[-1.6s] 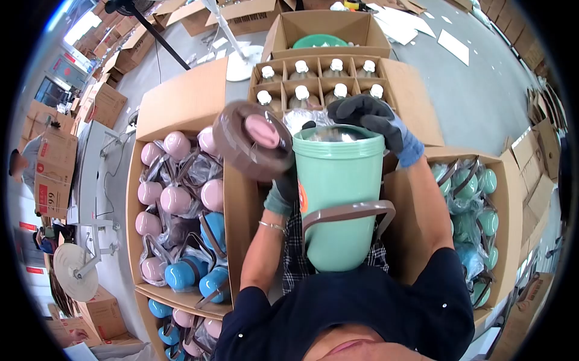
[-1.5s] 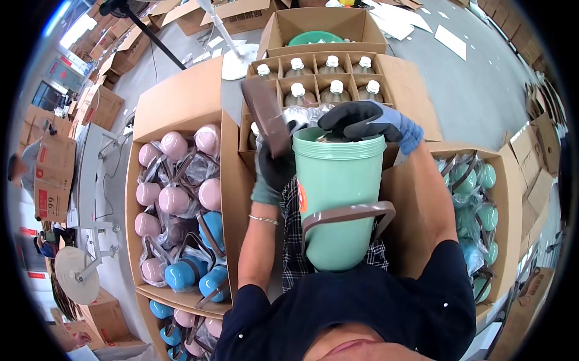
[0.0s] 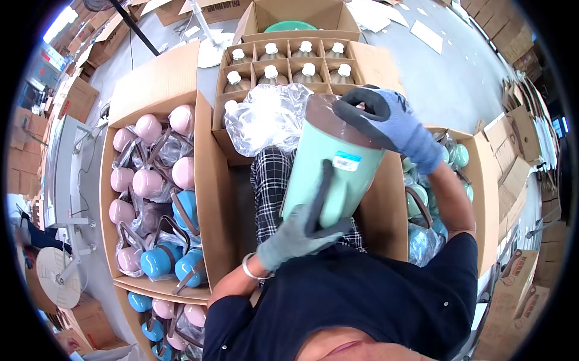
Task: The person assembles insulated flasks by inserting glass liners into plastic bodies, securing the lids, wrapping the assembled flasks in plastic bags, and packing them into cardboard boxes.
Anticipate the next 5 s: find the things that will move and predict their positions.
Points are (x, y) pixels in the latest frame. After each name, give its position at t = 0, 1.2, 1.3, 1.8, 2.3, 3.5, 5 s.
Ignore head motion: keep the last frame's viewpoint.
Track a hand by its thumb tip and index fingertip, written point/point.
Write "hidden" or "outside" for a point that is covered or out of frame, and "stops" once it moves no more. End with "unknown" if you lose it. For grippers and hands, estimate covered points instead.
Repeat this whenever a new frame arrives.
green flask body: (331, 176) (311, 185) (287, 181) (266, 160) (266, 160) (267, 186) (135, 219)
brown screw-on lid: (344, 119) (350, 118) (318, 114) (307, 110) (307, 110) (177, 136) hidden
clear plastic bag: (267, 119) (267, 119) (267, 119) (281, 104) (271, 90) (226, 140) (148, 231)
left hand: (342, 228)/(319, 166) (289, 170)/(299, 167) (262, 156)/(281, 158) (250, 84)/(258, 77) (285, 97)/(242, 76) (225, 198)/(238, 182) (163, 245)/(159, 245)
right hand: (351, 122)/(342, 101) (349, 102)/(354, 99) (322, 101)/(316, 94) (331, 67)/(326, 62) (286, 77)/(283, 76) (364, 246)/(363, 235) (113, 256)/(110, 239)

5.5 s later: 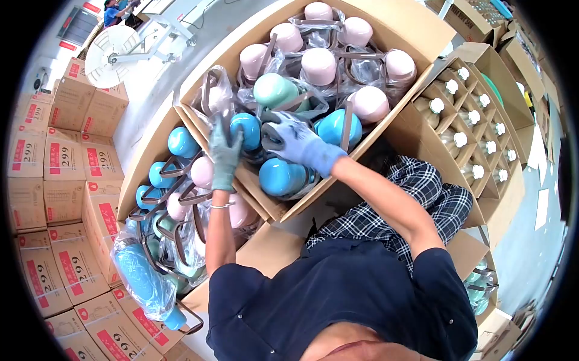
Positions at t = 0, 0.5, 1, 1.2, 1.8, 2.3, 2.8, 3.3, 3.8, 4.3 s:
pink flask body: (215, 99) (213, 94) (220, 98) (205, 92) (446, 182) (463, 211) (451, 213) (475, 210) (481, 197) (481, 197)
brown screw-on lid: hidden hidden hidden hidden (515, 142) (526, 193) (501, 172) (514, 175) (489, 125) (498, 180)
clear plastic bag: (215, 88) (216, 95) (215, 96) (202, 95) (478, 176) (506, 142) (480, 196) (458, 228) stops
left hand: (242, 130)/(218, 114) (230, 89)/(228, 85) (197, 72)/(203, 73) (169, 69)/(177, 58) (393, 310)/(418, 285) (469, 281)/(475, 266) (490, 139)/(496, 149) (498, 132)/(496, 117) (487, 117)/(483, 108) (502, 157)/(501, 146)
right hand: (266, 147)/(266, 128) (276, 151)/(275, 122) (286, 159)/(293, 121) (308, 137)/(320, 100) (478, 174)/(487, 160) (523, 150)/(518, 137) (518, 187)/(521, 175) (526, 190)/(525, 172) (496, 147)/(496, 141) (495, 170)/(495, 167)

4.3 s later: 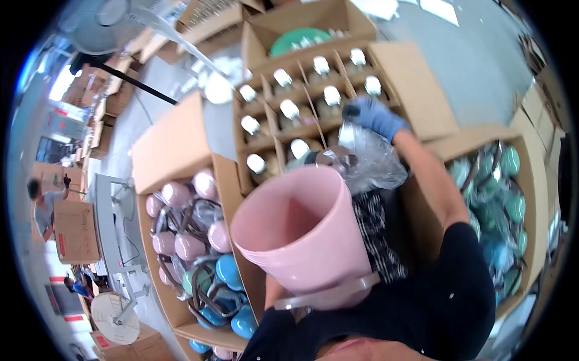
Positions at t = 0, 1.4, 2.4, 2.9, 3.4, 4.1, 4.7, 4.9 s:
pink flask body: (306, 239) (306, 239) (306, 239) (306, 239) (325, 273) (325, 271) (327, 269) (332, 271)
brown screw-on lid: (333, 162) hidden (261, 138) (196, 145) (217, 213) (306, 193) (298, 199) (315, 200)
silver glass liner: hidden (347, 145) (330, 124) (234, 117) (271, 229) hidden hidden hidden
left hand: (300, 149)/(291, 137) (269, 167)/(272, 154) (261, 164)/(269, 151) (233, 139)/(247, 120) (267, 239)/(264, 214) (289, 271)/(279, 202) (239, 183)/(283, 185) (265, 251)/(250, 234)
right hand: (347, 118)/(346, 114) (374, 181)/(366, 161) (330, 123)/(329, 89) (317, 166)/(258, 130) (299, 201)/(285, 172) (334, 174)/(308, 160) (309, 215)/(300, 192) (329, 143)/(320, 174)

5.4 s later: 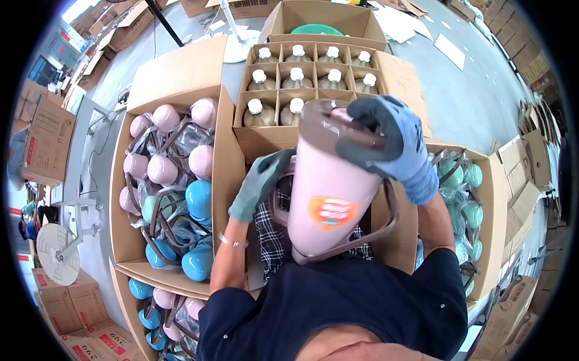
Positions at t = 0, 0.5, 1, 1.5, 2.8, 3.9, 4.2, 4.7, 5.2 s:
pink flask body: (333, 194) (328, 203) (337, 193) (298, 191) (303, 188) (275, 196) (379, 184) (476, 257) (452, 220)
brown screw-on lid: (340, 128) (340, 146) (365, 138) (288, 136) (258, 147) (200, 133) (345, 109) hidden hidden
clear plastic bag: (367, 161) (367, 161) (367, 161) (367, 161) (362, 114) (236, 158) (386, 143) (463, 221) (443, 225)
left hand: (290, 159)/(294, 151) (292, 205)/(287, 175) (335, 231)/(309, 183) (243, 178)/(255, 188) (321, 88)/(327, 92) (257, 216)/(261, 204) (346, 195)/(343, 172) (453, 268)/(459, 255) (421, 266)/(425, 260)
right hand: (347, 150)/(356, 114) (339, 141)/(332, 131) (355, 127)/(363, 123) (281, 125)/(295, 107) (328, 110)/(344, 83) (374, 276)/(363, 266) (409, 297)/(418, 282) (507, 308)/(511, 298) (460, 228)/(464, 225)

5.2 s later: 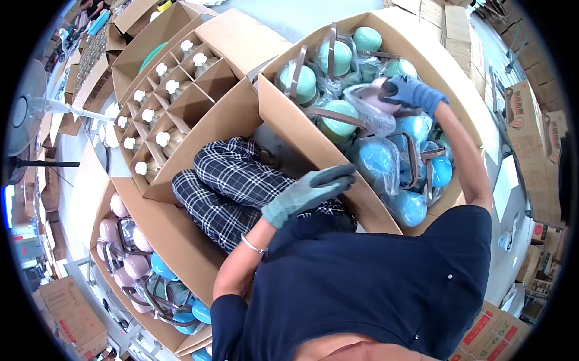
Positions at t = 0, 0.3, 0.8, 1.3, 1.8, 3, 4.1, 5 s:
green flask body: (338, 121) (340, 123) (343, 6) (156, 183) (180, 192) (124, 156) (124, 156) (164, 200)
brown screw-on lid: hidden hidden (199, 99) (90, 165) (126, 154) (118, 129) (104, 138) (101, 180)
silver glass liner: (176, 90) (176, 90) (176, 90) (176, 90) (176, 90) (176, 90) (107, 99) hidden
left hand: (345, 184)/(353, 169) (315, 167)/(326, 155) (222, 148)/(230, 119) (86, 186)/(98, 162) (121, 163)/(135, 146) (104, 143)/(101, 139) (122, 118)/(131, 100) (100, 199)/(98, 185)
right hand: (384, 98)/(388, 91) (354, 127)/(357, 111) (485, 45)/(468, 26) (283, 239)/(273, 234) (103, 158)/(97, 140) (128, 107)/(127, 103) (112, 118)/(93, 127) (128, 153)/(131, 155)

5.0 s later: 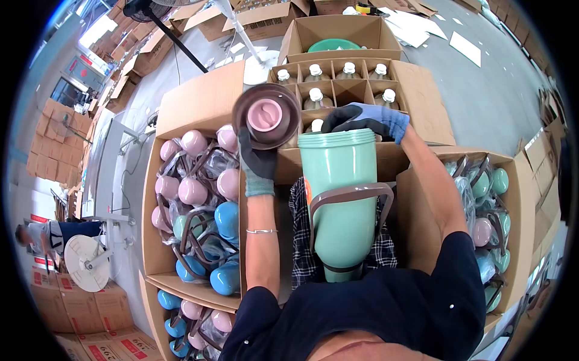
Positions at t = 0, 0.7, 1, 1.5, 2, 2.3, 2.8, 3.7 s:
green flask body: (341, 203) (335, 196) (331, 217) (322, 214) (326, 221) (325, 260) (331, 239) (339, 219)
brown screw-on lid: (266, 116) (323, 133) (328, 158) (322, 142) (313, 147) (320, 202) (352, 161) (348, 146)
left hand: (250, 130)/(255, 115) (293, 119)/(318, 119) (281, 131)/(311, 125) (298, 144)/(286, 138) (292, 144)/(301, 131) (298, 175)/(307, 166) (308, 227)/(304, 195) (318, 224)/(317, 202)
right hand: (337, 133)/(329, 133) (348, 129)/(348, 114) (351, 177)/(349, 141) (336, 128)/(323, 125) (334, 162)/(329, 139) (344, 254)/(321, 202) (348, 163)/(343, 143) (346, 136)/(351, 126)

